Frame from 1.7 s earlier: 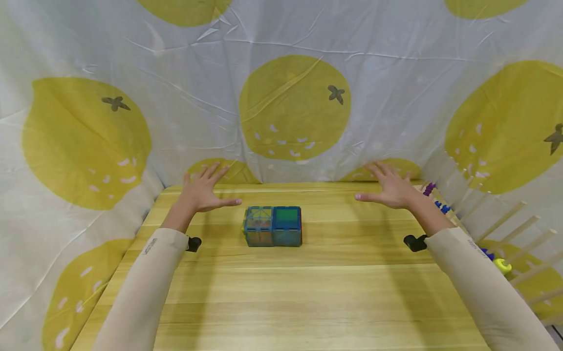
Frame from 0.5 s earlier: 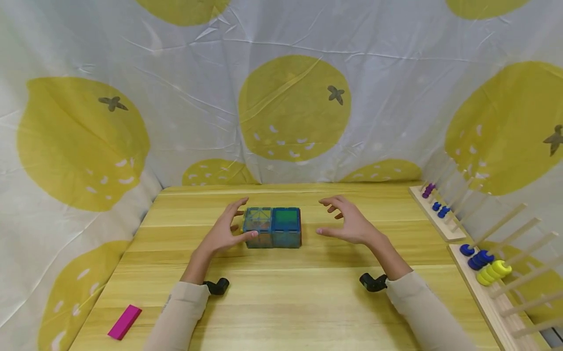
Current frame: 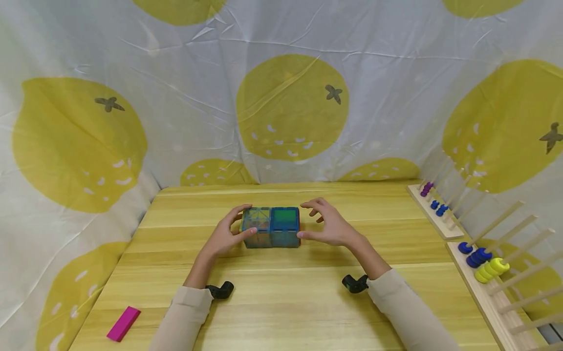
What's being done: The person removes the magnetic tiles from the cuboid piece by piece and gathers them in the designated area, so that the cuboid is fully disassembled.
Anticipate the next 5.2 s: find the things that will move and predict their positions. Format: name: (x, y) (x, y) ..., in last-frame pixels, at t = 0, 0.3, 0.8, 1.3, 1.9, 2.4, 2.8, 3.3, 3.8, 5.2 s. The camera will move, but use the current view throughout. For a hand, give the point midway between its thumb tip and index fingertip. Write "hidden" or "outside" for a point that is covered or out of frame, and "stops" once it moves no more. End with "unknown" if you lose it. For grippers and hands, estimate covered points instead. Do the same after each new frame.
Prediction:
blue square magnetic tile: (284, 218) (284, 218) (284, 219) (284, 219) (289, 216) (310, 204) (319, 202) stops
right hand: (294, 220) (287, 219) (279, 219) (278, 219) (282, 218) (303, 206) (312, 204) (314, 204) (314, 202) (301, 227)

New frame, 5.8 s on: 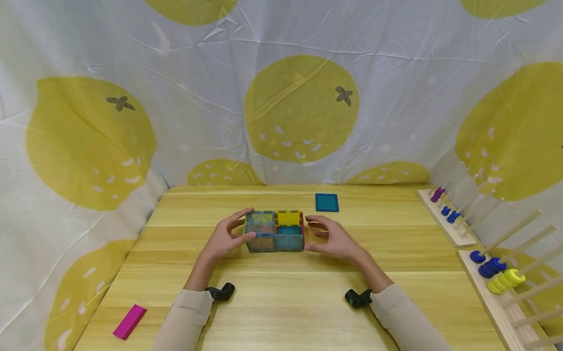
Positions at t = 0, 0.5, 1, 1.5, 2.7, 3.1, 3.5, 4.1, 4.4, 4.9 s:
red square magnetic tile: (303, 227) (302, 229) (303, 230) (305, 233) (332, 220) (349, 209) (357, 205) stops
right hand: (300, 233) (297, 233) (296, 235) (298, 238) (327, 221) (344, 211) (352, 207) (356, 208) (355, 207) (349, 205)

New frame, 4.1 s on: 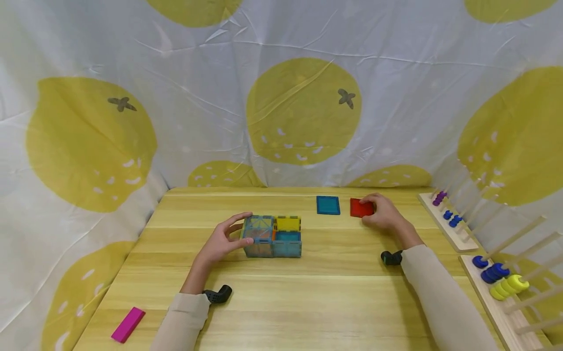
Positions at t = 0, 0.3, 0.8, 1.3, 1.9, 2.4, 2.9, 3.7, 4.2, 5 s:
clear gray-blue magnetic tile: (287, 250) (287, 250) (287, 250) (287, 250) (287, 250) (289, 248) (289, 248) (289, 247) (292, 244) (356, 217)
right hand: (357, 211) (356, 210) (350, 208) (329, 224) (297, 241) (286, 246) (279, 244) (279, 241) (284, 238) (355, 210)

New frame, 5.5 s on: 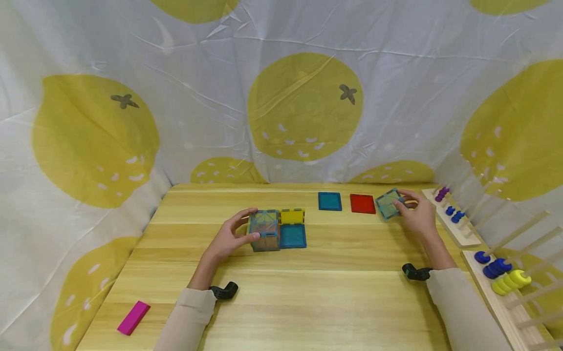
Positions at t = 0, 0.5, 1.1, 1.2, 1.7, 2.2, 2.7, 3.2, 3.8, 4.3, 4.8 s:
right hand: (391, 196) (395, 201) (395, 203) (394, 203) (365, 204) (321, 217) (297, 217) (287, 218) (280, 218) (283, 217) (300, 212)

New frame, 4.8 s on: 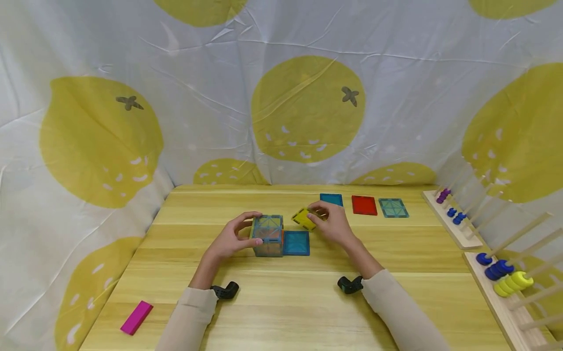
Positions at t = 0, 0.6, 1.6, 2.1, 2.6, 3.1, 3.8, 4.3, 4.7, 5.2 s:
yellow square magnetic tile: (305, 218) (330, 221) (334, 226) stops
right hand: (302, 213) (328, 209) (334, 219) (337, 217) (328, 222) (306, 234) (286, 242) stops

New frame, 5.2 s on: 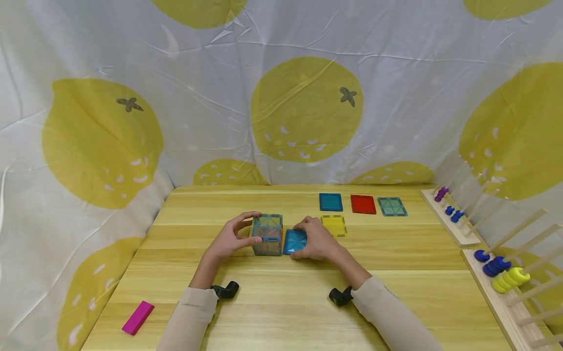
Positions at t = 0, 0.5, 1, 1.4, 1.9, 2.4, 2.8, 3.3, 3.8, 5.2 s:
blue square magnetic tile: (296, 242) (323, 230) (354, 225) (368, 226) stops
right hand: (286, 243) (313, 230) (344, 226) (358, 227) (360, 230) (355, 223) (335, 221) (300, 225) (283, 227) (273, 226)

